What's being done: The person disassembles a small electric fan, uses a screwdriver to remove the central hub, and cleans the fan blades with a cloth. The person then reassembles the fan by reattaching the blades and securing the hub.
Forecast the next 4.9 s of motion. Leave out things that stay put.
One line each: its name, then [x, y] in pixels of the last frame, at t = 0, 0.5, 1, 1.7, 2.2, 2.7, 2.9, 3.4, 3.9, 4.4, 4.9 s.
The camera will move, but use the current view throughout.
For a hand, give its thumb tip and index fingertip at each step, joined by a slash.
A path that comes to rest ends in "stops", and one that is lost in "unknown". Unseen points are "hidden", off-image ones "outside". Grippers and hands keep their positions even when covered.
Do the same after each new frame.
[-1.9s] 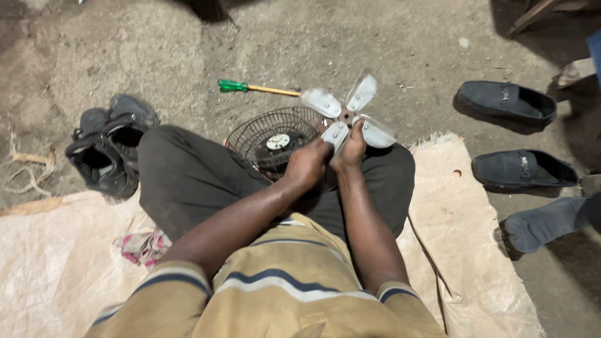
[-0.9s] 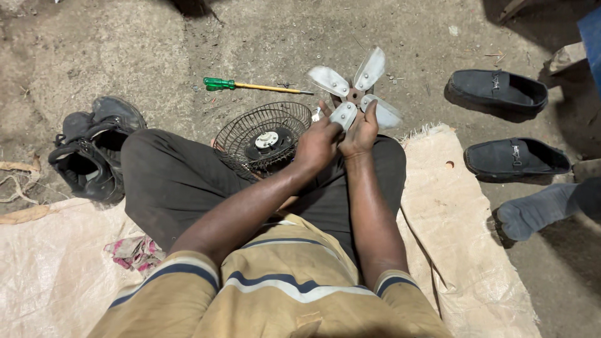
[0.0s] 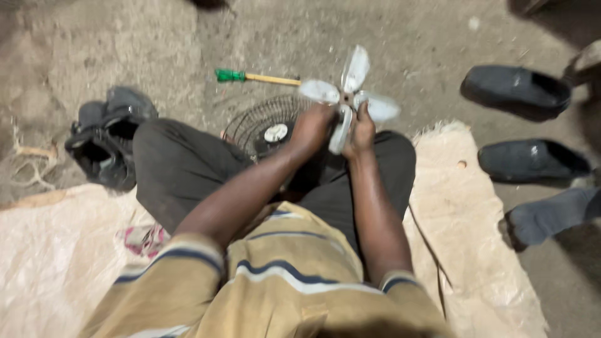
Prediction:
four-blade metal fan propeller: [347, 98] [351, 100] [356, 97] [374, 103] [360, 103] [349, 95] [353, 93] [354, 90] [349, 98] [367, 91] [360, 86]
small dark scouring pad: hidden hidden hidden [359, 122] [349, 124] [341, 113] [341, 107] [346, 106] [334, 125] stops
left hand: [330, 126]/[334, 116] [337, 131]/[338, 125] [336, 135]/[345, 118] [366, 128]/[365, 121] [359, 122]/[360, 114] [348, 122]/[344, 110] [348, 113]/[343, 103] [346, 119]/[343, 112] [346, 120]/[340, 111] [342, 120]/[342, 106] [341, 126]/[335, 114]
right hand: [367, 102]/[335, 92] [372, 101]/[344, 94] [372, 100]/[346, 87] [377, 100]/[360, 102] [365, 101]/[347, 103] [351, 102]/[339, 106] [361, 101]/[350, 97] [376, 94]/[348, 84] [380, 103]/[343, 90] [396, 98]/[361, 91] [387, 100]/[354, 82]

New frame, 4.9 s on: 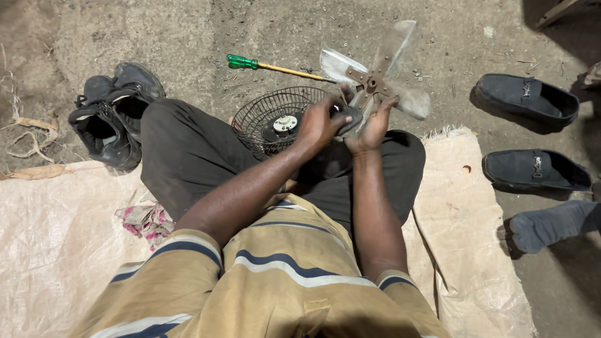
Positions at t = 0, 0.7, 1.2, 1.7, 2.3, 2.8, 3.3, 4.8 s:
four-blade metal fan propeller: [373, 83] [379, 85] [369, 82] [373, 81] [358, 87] [360, 92] [367, 71] [343, 80]
small dark scouring pad: [346, 116] [348, 109] [349, 111] [357, 112] [359, 110] [355, 116] [351, 122] [351, 126]
left hand: [350, 122]/[344, 109] [354, 124]/[349, 106] [352, 121]/[348, 104] [348, 128]/[357, 118] [351, 125]/[355, 115] [349, 115]/[353, 107] [353, 113]/[358, 103] [348, 121]/[353, 111]
right hand: [399, 99]/[366, 77] [402, 98]/[370, 78] [403, 97]/[363, 81] [400, 102]/[361, 84] [395, 105]/[352, 88] [389, 106]/[352, 84] [370, 101]/[363, 82] [394, 99]/[346, 80]

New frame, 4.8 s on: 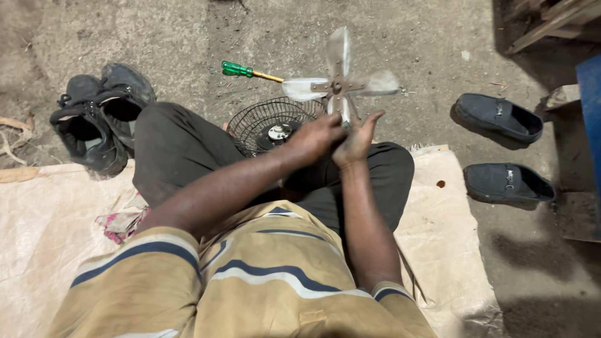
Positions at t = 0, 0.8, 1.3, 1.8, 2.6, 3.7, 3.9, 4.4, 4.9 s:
four-blade metal fan propeller: [337, 87] [335, 75] [347, 82] [337, 78] [316, 82] [356, 92] [350, 94] [346, 92] [359, 93]
small dark scouring pad: [342, 132] [348, 108] [324, 95] [324, 87] hidden hidden hidden hidden [337, 135]
left hand: [339, 128]/[345, 118] [349, 122]/[354, 112] [332, 92]/[330, 84] [327, 87]/[328, 78] [300, 68]/[314, 67] [349, 129]/[358, 114] [345, 126]/[355, 114] [347, 123]/[354, 115] [342, 121]/[347, 111]
right hand: [385, 109]/[340, 88] [390, 106]/[344, 83] [345, 107]/[350, 84] [346, 93]/[356, 79] [334, 119]/[315, 112] [403, 104]/[364, 75] [402, 99]/[369, 76] [399, 94]/[355, 76] [405, 98]/[363, 69]

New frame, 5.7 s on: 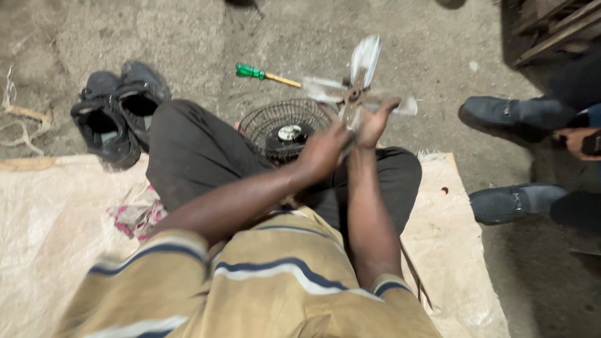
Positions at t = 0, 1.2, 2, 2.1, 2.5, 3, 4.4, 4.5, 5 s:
four-blade metal fan propeller: [354, 96] [356, 97] [368, 105] [365, 102] [361, 96] [354, 101] [370, 92] [365, 92] [370, 88]
small dark scouring pad: [348, 141] [318, 116] [343, 64] [345, 54] [352, 131] [349, 146] [350, 151] [350, 152] [340, 113]
left hand: [342, 142]/[351, 126] [323, 114]/[322, 109] [339, 73]/[344, 59] [347, 72]/[350, 56] [350, 141]/[357, 132] [352, 131]/[357, 121] [350, 122]/[350, 113] [353, 128]/[351, 107] [348, 121]/[345, 111]
right hand: [396, 103]/[348, 83] [381, 103]/[368, 76] [386, 103]/[363, 79] [387, 97]/[358, 81] [397, 92]/[357, 75] [396, 95]/[348, 79] [409, 102]/[368, 68] [410, 100]/[370, 65] [365, 68]/[369, 66]

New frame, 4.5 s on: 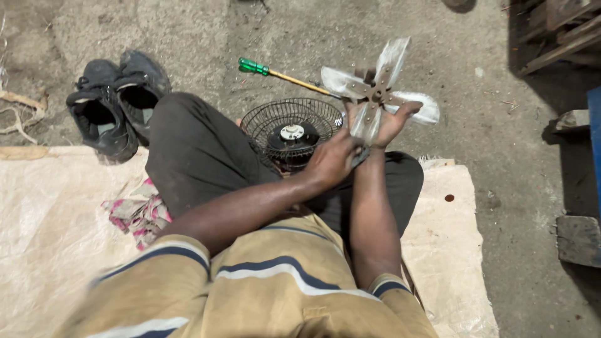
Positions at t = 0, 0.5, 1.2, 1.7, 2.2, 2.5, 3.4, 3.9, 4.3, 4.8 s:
four-blade metal fan propeller: [377, 95] [382, 90] [355, 89] [393, 126] [393, 118] [404, 120] [405, 116] [415, 117] [408, 121] [393, 97]
small dark scouring pad: [359, 155] [351, 114] [344, 124] [339, 130] [390, 130] [393, 137] [374, 151] [376, 161] [377, 169] [360, 98]
left hand: [364, 131]/[362, 109] [359, 123]/[356, 113] [333, 126]/[338, 116] [353, 140]/[353, 127] [373, 147]/[382, 139] [375, 152]/[386, 142] [378, 139]/[387, 130] [380, 153]/[389, 141] [376, 157]/[390, 148] [356, 99]/[355, 91]
right hand: [424, 105]/[385, 67] [380, 70]/[383, 67] [404, 128]/[388, 127] [409, 126]/[389, 103] [426, 128]/[392, 99] [436, 131]/[402, 107] [436, 130]/[405, 99] [447, 131]/[409, 101] [445, 137]/[409, 102] [377, 146]/[381, 125]

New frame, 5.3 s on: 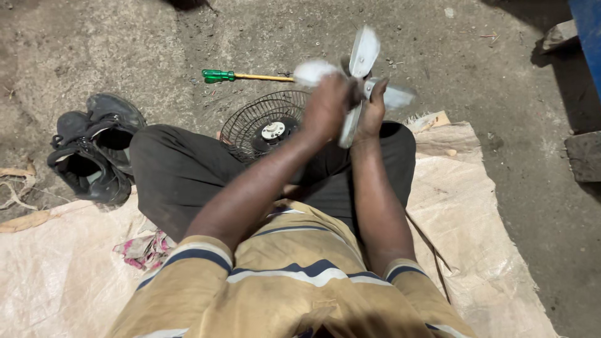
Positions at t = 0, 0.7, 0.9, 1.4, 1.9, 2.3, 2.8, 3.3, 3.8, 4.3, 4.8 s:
four-blade metal fan propeller: [358, 87] [363, 78] [357, 87] [365, 83] [371, 72] [385, 73] [355, 129] [347, 66] [343, 77] [358, 92] [342, 108]
pink and white cloth: [146, 251] [146, 251] [146, 251] [146, 251] [146, 251] [146, 251] [146, 251] [148, 260] [343, 38] [371, 62] [391, 114]
small dark scouring pad: [353, 92] [350, 115] [348, 96] [341, 141] [359, 118] [332, 100] [72, 208] hidden hidden hidden hidden
left hand: [344, 100]/[347, 88] [343, 126]/[353, 113] [345, 112]/[353, 99] [334, 131]/[352, 109] [352, 128]/[356, 112] [329, 94]/[329, 83] [99, 196]/[78, 194] [177, 258]/[163, 251] [323, 98]/[306, 67] [354, 84]/[374, 60] [406, 102]/[421, 85]
right hand: [388, 80]/[358, 60] [390, 82]/[364, 63] [387, 83]/[354, 67] [393, 79]/[365, 60] [404, 74]/[372, 53] [413, 66]/[390, 45] [364, 98]/[347, 81] [366, 58]/[340, 48] [362, 72]/[339, 51] [372, 89]/[352, 76] [368, 94]/[350, 81]

